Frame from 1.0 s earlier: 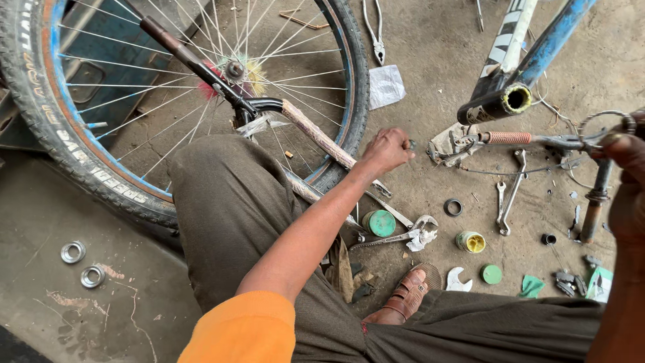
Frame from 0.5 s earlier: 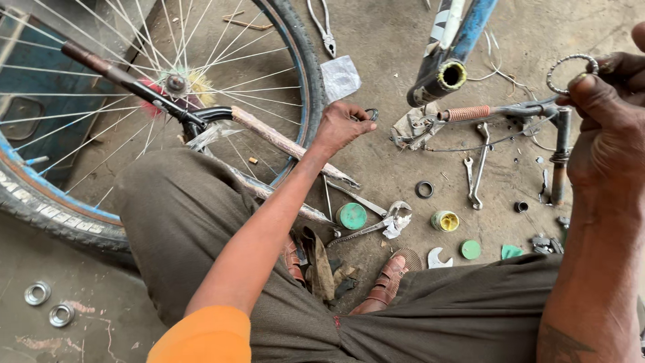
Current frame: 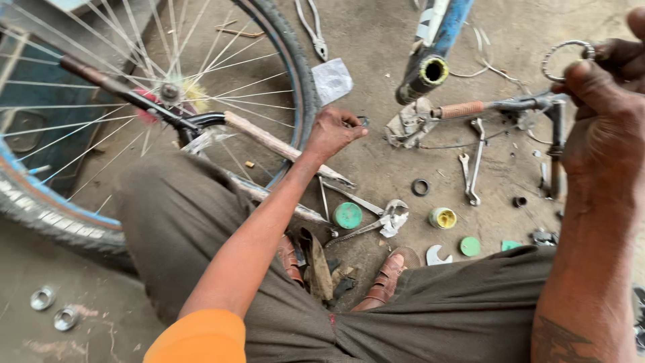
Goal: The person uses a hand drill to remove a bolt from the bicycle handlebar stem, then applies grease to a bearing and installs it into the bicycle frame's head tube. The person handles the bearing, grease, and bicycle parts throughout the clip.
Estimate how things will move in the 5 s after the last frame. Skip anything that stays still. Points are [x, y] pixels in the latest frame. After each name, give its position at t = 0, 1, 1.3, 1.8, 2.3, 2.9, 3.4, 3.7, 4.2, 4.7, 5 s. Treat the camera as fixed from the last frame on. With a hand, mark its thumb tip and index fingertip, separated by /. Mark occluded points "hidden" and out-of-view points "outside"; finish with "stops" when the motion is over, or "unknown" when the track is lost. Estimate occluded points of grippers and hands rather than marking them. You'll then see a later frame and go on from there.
caged ball bearing ring: [567, 61] [503, 91] [518, 99] [487, 112] [453, 150] [510, 141] [476, 115] [467, 105] [450, 80] [441, 91] [444, 95]
dark metal headset ring: [361, 122] [385, 166] [377, 169] hidden hidden [370, 155] stops
left hand: [365, 131]/[357, 128] [388, 157]/[384, 163] [381, 159]/[376, 167] [423, 139]/[426, 143] [439, 121]/[446, 144] [503, 130]/[501, 144] [473, 99]/[475, 115] [463, 90]/[467, 104] [442, 66]/[444, 79] [430, 73]/[434, 86] [435, 74]/[438, 87]
right hand: [580, 80]/[603, 60] [514, 94]/[547, 48] [530, 105]/[564, 63] [502, 120]/[533, 62] [465, 153]/[488, 97] [465, 252]/[452, 227] [437, 228]/[434, 214] [447, 204]/[444, 190] [457, 180]/[464, 167] [451, 142]/[473, 82] [470, 145]/[472, 90]

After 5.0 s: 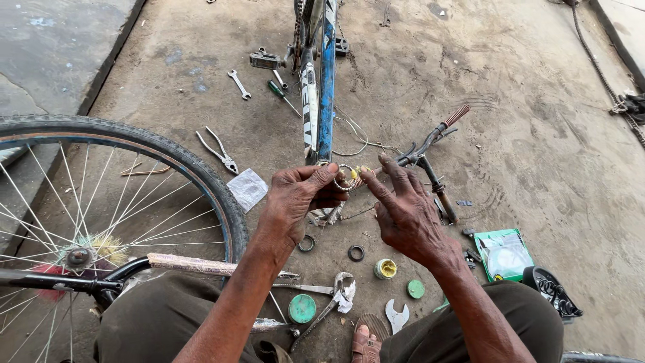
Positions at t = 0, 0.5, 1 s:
right hand: [380, 207]/[363, 169] [369, 208]/[381, 159] [377, 206]/[392, 160]

